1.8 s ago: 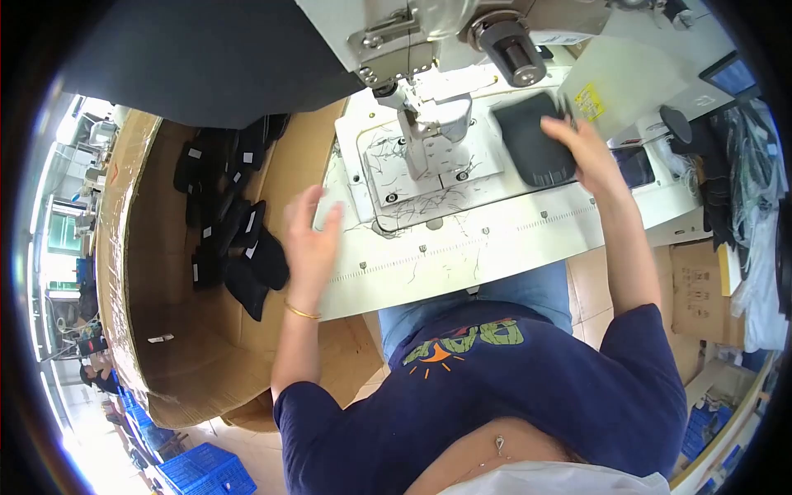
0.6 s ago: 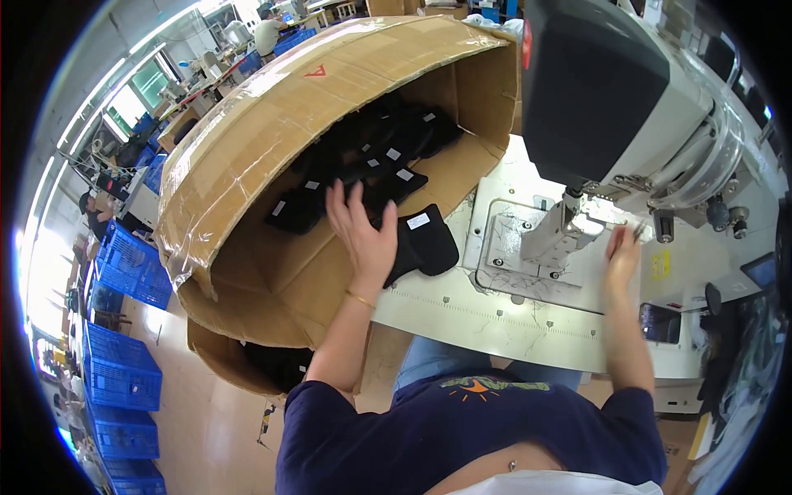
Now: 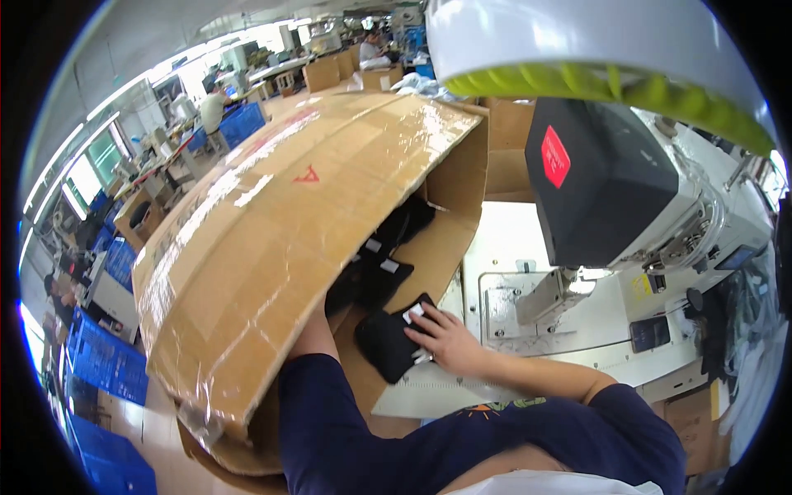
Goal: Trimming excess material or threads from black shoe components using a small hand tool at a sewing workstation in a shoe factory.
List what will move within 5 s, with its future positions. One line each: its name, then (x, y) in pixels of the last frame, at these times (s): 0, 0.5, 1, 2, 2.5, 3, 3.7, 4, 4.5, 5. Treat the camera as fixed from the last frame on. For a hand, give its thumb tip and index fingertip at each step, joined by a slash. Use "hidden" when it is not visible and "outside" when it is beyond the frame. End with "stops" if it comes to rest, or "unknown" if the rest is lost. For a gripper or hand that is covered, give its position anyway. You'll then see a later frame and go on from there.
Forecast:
metal thread snips: (423, 356) (425, 361) hidden hidden (540, 349) (571, 385) (583, 321) (586, 327) (582, 329) (577, 323)
black shoe tongue: hidden hidden hidden (384, 315) (473, 355) (542, 343) (537, 308) (534, 304) (522, 302) (542, 296)
black shoe tongue: (418, 322) (419, 320) (449, 344) stops
left hand: (383, 156)/(352, 131) (374, 155)/(360, 134) (358, 243)/(342, 216) (373, 335)/(366, 325) (440, 372)/(457, 359) (498, 326)/(510, 338) (536, 268)/(537, 264) (521, 246)/(525, 244) (503, 239)/(503, 240) (530, 309)/(549, 304)
right hand: (430, 346)/(408, 328) (432, 351)/(408, 335) (454, 275)/(445, 257) (435, 243)/(432, 229) (526, 343)/(519, 338) (564, 366)/(564, 355) (569, 319)/(563, 335) (572, 317)/(566, 342) (570, 322)/(560, 345) (563, 317)/(556, 338)

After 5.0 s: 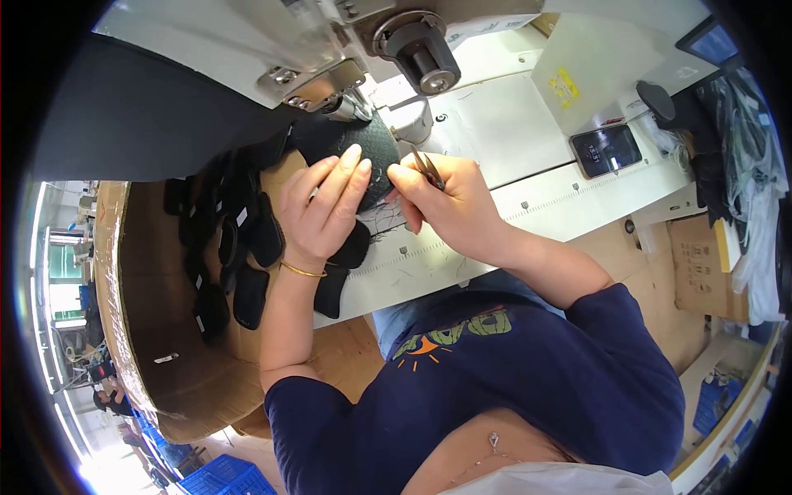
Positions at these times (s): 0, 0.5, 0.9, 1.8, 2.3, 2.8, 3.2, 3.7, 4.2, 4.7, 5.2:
metal thread snips: (429, 172) (416, 146) (421, 133) (431, 125) (432, 124) (443, 162) (427, 194) (436, 251) (412, 192) (523, 89) hidden
black shoe tongue: (353, 156) (340, 141) (323, 146) (353, 164) (352, 140) (353, 139) (370, 230) (382, 220) (392, 237) (480, 112) hidden
black shoe tongue: (348, 241) (348, 241) (348, 241) (348, 241) (348, 241) (348, 241) (348, 241) (348, 241) (348, 241) (338, 233) (364, 214)
left hand: (356, 175)/(368, 161) (346, 156)/(358, 131) (349, 167)/(358, 136) (371, 194)/(374, 180) (384, 155)/(370, 135) (357, 151)/(361, 127) (347, 209)/(355, 192) (345, 190)/(370, 174) (363, 216)/(386, 195) (355, 248)/(313, 206) (345, 220)/(344, 211)
right hand: (394, 173)/(403, 204) (382, 149)/(382, 175) (385, 139)/(385, 168) (389, 141)/(395, 170) (395, 136)/(399, 173) (416, 153)/(393, 169) (409, 201)/(418, 186) (420, 248)/(427, 224) (415, 190)/(406, 202) (498, 114)/(508, 116) (418, 181)/(427, 202)

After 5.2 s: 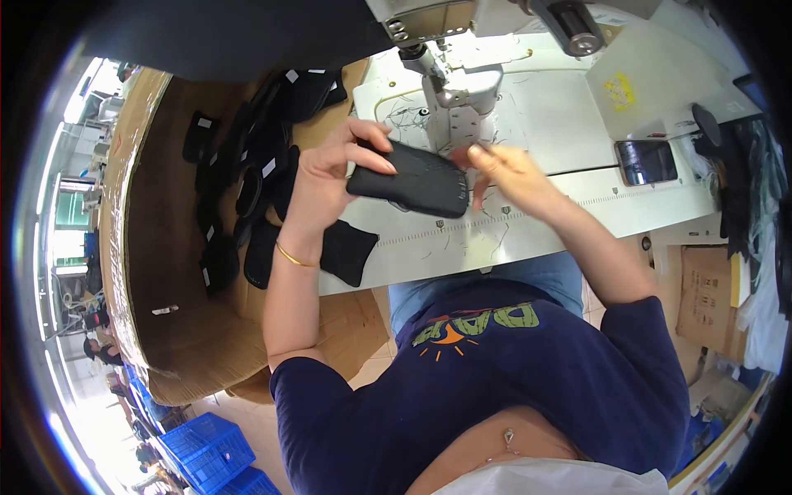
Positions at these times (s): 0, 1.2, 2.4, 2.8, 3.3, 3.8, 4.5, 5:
metal thread snips: hidden (494, 152) (498, 98) (494, 102) (505, 95) (503, 98) (463, 165) (503, 193)
black shoe tongue: (408, 178) (424, 114) (392, 99) (417, 99) (425, 99) (418, 88) (423, 201) (454, 167)
left hand: (388, 182)/(390, 171) (410, 146)/(413, 110) (434, 125)/(432, 95) (400, 132)/(406, 98) (441, 132)/(448, 113) (438, 115)/(440, 90) (404, 160)/(413, 144) (412, 161)/(426, 146)
right hand: (469, 155)/(473, 178) (456, 141)/(461, 171) (457, 102)/(451, 139) (455, 94)/(447, 133) (463, 98)/(471, 138) (463, 103)/(460, 142) (453, 170)/(468, 155) (473, 195)/(478, 186)

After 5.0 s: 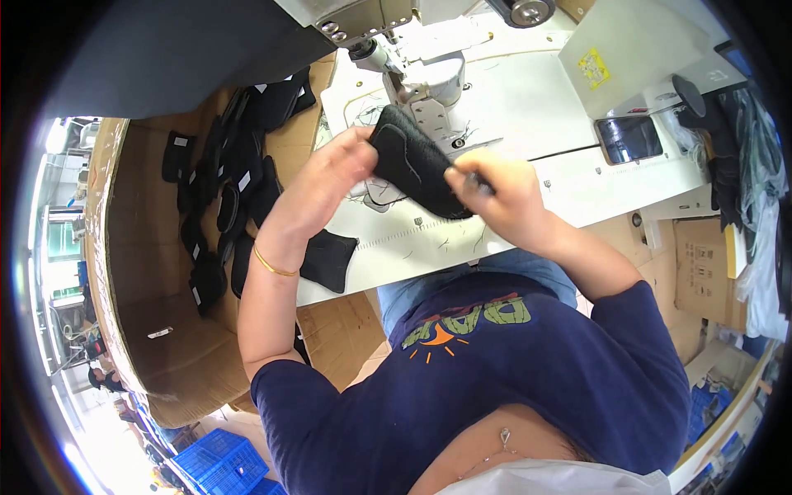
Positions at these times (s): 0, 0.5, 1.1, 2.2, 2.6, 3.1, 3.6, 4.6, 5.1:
metal thread snips: (476, 184) (429, 148) (496, 59) (454, 105) (457, 122) (441, 98) (435, 91) (458, 81) (457, 81)
black shoe tongue: (418, 163) (408, 190) hidden hidden hidden hidden hidden hidden hidden
black shoe tongue: (278, 103) (278, 103) (272, 106) (373, 120) (375, 99) (384, 87) (377, 78) (380, 107) (378, 78)
left hand: (378, 161)/(393, 145) (378, 166)/(392, 150) (287, 86)/(270, 87) (338, 71)/(339, 67) (343, 132)/(315, 98) (377, 107)/(368, 93) (357, 102)/(369, 77) (379, 158)/(389, 123) (416, 118)/(399, 91)
right hand: (446, 189)/(450, 179) (432, 158)/(428, 165) (484, 65)/(492, 77) (424, 99)/(427, 140) (421, 123)/(428, 169) (411, 103)/(407, 140) (402, 92)/(392, 121) (417, 93)/(420, 133) (420, 89)/(424, 129)

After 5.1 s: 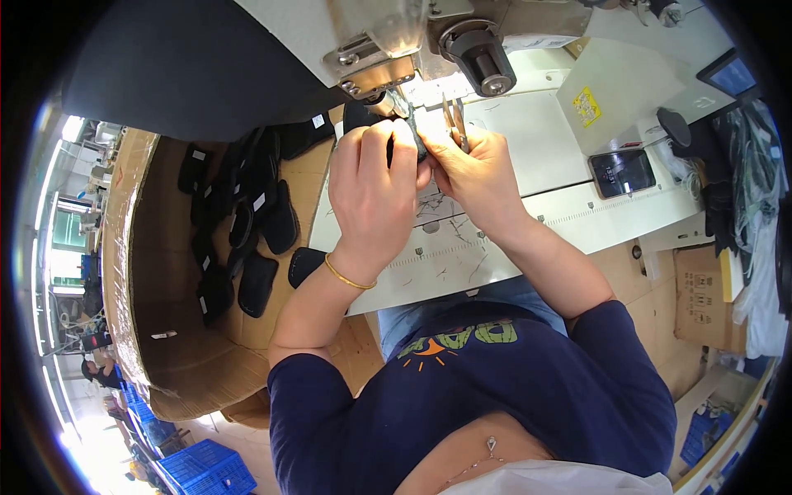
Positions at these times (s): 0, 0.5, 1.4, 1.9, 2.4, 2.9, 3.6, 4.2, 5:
metal thread snips: (455, 125) (468, 152) (443, 246) (425, 193) (543, 117) (443, 201) (444, 151) (444, 158) (450, 130)
black shoe tongue: (384, 130) (389, 134) (390, 207) (404, 229) (495, 135) hidden hidden hidden hidden
black shoe tongue: (306, 135) (306, 135) (306, 135) (306, 135) (308, 128) (378, 184) (381, 160) (380, 148) (353, 142)
left hand: (419, 158)/(404, 133) (394, 149)/(393, 121) (369, 176)/(388, 164) (384, 209)/(398, 196) (306, 135)/(303, 115) (353, 188)/(356, 161) (361, 110)/(370, 99) (373, 160)/(391, 141) (394, 158)/(398, 132)
right hand: (423, 132)/(425, 168) (454, 140)/(426, 157) (425, 250)/(437, 213) (426, 187)/(424, 205) (514, 137)/(518, 141) (425, 199)/(439, 203) (415, 150)/(421, 175) (419, 163)/(427, 196) (418, 137)/(417, 167)

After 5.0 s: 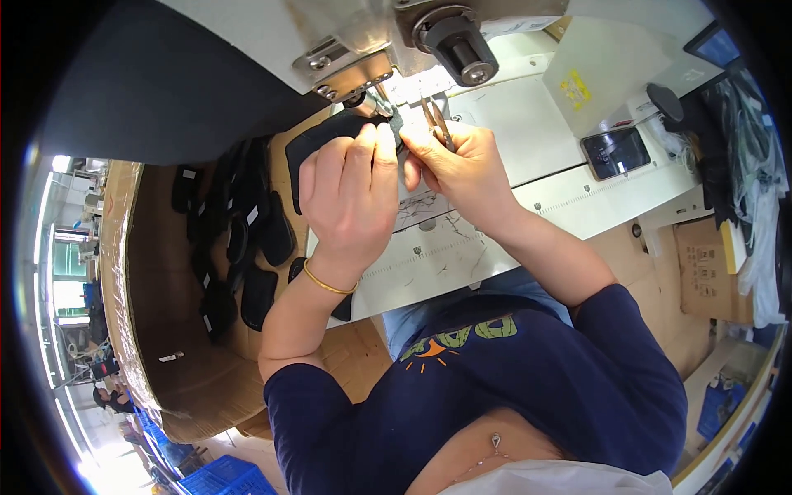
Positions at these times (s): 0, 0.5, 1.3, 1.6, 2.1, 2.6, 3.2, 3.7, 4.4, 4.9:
metal thread snips: (438, 125) (446, 121) (445, 123) (454, 149) (415, 198) (457, 187) (452, 226) (502, 140) (484, 225) (462, 213)
black shoe tongue: (322, 288) (322, 288) (322, 288) (322, 288) (322, 288) (322, 288) (322, 288) (356, 265) (416, 264) (389, 245)
black shoe tongue: (340, 146) (364, 150) (366, 133) (373, 138) (393, 235) (406, 213) (411, 246) hidden hidden hidden
left hand: (384, 158)/(385, 132) (381, 185)/(382, 163) (388, 154)/(390, 134) (369, 147)/(377, 123) (376, 211)/(391, 186) (371, 185)/(385, 176) (371, 222)/(368, 204) (329, 262)/(313, 259) (418, 269)/(406, 243) (363, 184)/(361, 168)
right hand: (406, 134)/(408, 165) (410, 132)/(410, 165) (418, 131)/(414, 160) (435, 145)/(407, 167) (413, 207)/(423, 189) (443, 194)/(442, 200) (438, 236)/(441, 235) (473, 151)/(493, 160) (455, 221)/(463, 232) (432, 223)/(438, 228)

